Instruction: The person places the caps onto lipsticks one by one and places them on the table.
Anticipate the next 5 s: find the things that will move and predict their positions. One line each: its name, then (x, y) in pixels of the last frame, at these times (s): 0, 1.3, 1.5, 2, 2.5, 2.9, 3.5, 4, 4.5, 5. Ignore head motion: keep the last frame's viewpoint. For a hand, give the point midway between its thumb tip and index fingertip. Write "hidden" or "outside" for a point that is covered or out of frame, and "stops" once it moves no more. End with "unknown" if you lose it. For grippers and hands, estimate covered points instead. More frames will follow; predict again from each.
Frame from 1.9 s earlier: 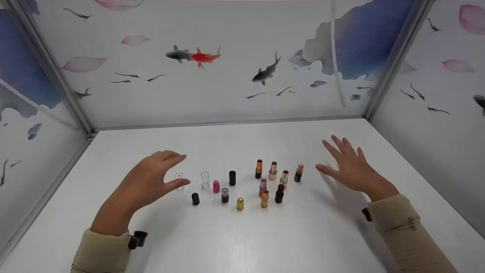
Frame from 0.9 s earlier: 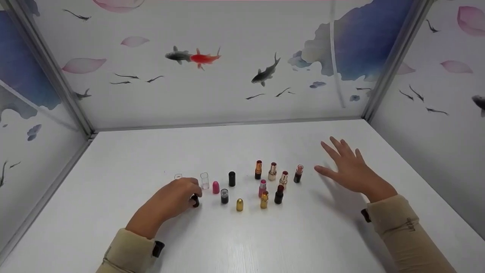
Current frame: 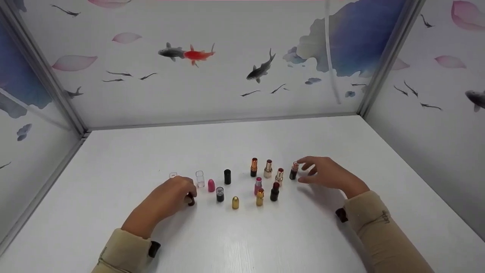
black lipstick cap: (190, 199) (202, 162) (213, 149) (211, 143) (224, 147) (233, 152) (236, 154) (236, 155) (238, 156) (239, 158)
lipstick with black base and copper tube: (293, 171) (299, 146) (294, 137) (277, 141) (263, 149) (259, 153) (256, 155) stops
left hand: (198, 200) (210, 167) (220, 154) (217, 145) (228, 148) (237, 152) (240, 156) (241, 157) stops
right hand: (300, 171) (300, 150) (294, 143) (278, 149) (264, 156) (260, 160) (258, 162) (258, 164) stops

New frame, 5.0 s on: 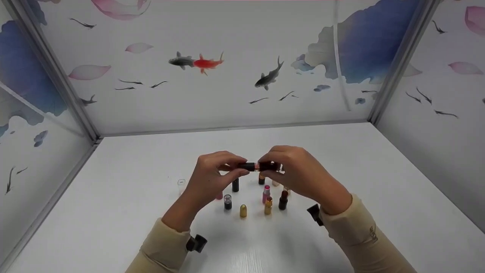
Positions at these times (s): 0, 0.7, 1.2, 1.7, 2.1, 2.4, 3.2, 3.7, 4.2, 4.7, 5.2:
black lipstick cap: (248, 166) (250, 166) (250, 167) (249, 167) (248, 167) (247, 163) (215, 148) (192, 143) (180, 152) (175, 162) (174, 167)
lipstick with black base and copper tube: (262, 166) (263, 166) (263, 166) (262, 166) (262, 167) (261, 163) (226, 154) (202, 150) (187, 160) (180, 171) (177, 176)
left hand: (252, 169) (251, 169) (250, 169) (249, 170) (249, 170) (249, 165) (219, 146) (198, 142) (187, 150) (181, 161) (180, 165)
right hand: (264, 173) (266, 173) (264, 172) (264, 171) (263, 171) (262, 167) (273, 150) (281, 144) (283, 148) (282, 151) unknown

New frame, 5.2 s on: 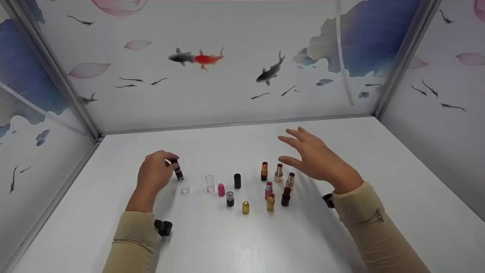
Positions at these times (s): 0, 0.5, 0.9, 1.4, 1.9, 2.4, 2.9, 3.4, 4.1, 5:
clear square lipstick cap: (185, 185) (185, 185) (185, 185) (185, 185) (185, 185) (185, 185) (184, 185) (185, 186) (185, 185) (218, 163)
rose-gold lipstick: (279, 173) (279, 173) (279, 173) (279, 173) (279, 173) (279, 173) (278, 173) (278, 173) (280, 164) (284, 147)
left hand: (182, 163) (183, 162) (183, 162) (184, 158) (193, 181) (192, 185) (192, 185) (192, 185) (192, 184) (221, 164)

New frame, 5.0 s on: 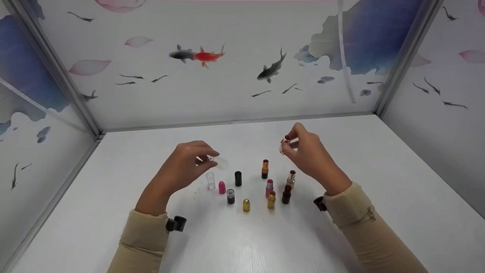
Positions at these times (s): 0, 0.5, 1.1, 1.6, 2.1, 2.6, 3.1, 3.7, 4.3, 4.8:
clear square lipstick cap: (219, 161) (229, 156) (239, 159) (241, 160) (241, 160) (242, 161) (242, 161) (246, 166) (247, 165) (245, 161)
rose-gold lipstick: (285, 145) (272, 149) (261, 159) (260, 160) (260, 161) (260, 162) (259, 163) (259, 169) (255, 165) (254, 162)
left hand: (222, 162) (231, 157) (241, 160) (243, 161) (244, 162) (244, 162) (244, 163) (246, 168) stops
right hand: (287, 144) (270, 153) (260, 163) (259, 164) (260, 166) (259, 167) (257, 169) (257, 173) (258, 172) (259, 167)

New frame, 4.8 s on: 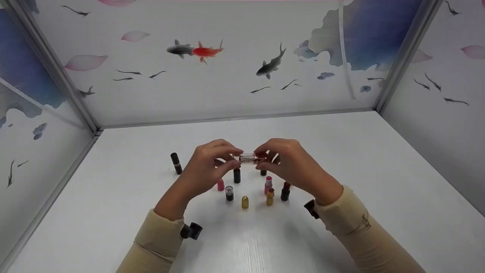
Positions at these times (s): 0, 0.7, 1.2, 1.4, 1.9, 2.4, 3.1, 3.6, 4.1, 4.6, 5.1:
clear square lipstick cap: (244, 158) (244, 157) (244, 157) (244, 155) (242, 151) (223, 143) (201, 141) (196, 152) (192, 158) stops
rose-gold lipstick: (252, 159) (252, 158) (252, 159) (251, 156) (251, 154) (233, 146) (209, 145) (201, 157) (195, 164) (192, 167) (191, 167)
left hand: (246, 162) (245, 159) (246, 160) (246, 158) (244, 152) (226, 142) (207, 138) (201, 148) (199, 154) (196, 156) (195, 156)
right hand: (258, 164) (258, 164) (258, 165) (258, 162) (257, 160) (271, 146) (297, 141) (297, 144) (295, 147) stops

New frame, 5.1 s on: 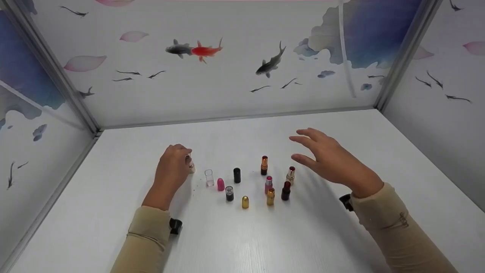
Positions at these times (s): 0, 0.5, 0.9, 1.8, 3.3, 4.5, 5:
clear round lipstick cap: (209, 177) (209, 177) (209, 177) (209, 177) (209, 178) (209, 164) (213, 158)
rose-gold lipstick with red tip: (291, 175) (291, 175) (291, 175) (291, 175) (291, 175) (294, 169) (298, 153)
left hand: (195, 156) (197, 156) (199, 154) (220, 166) (216, 177) (218, 165) (222, 158)

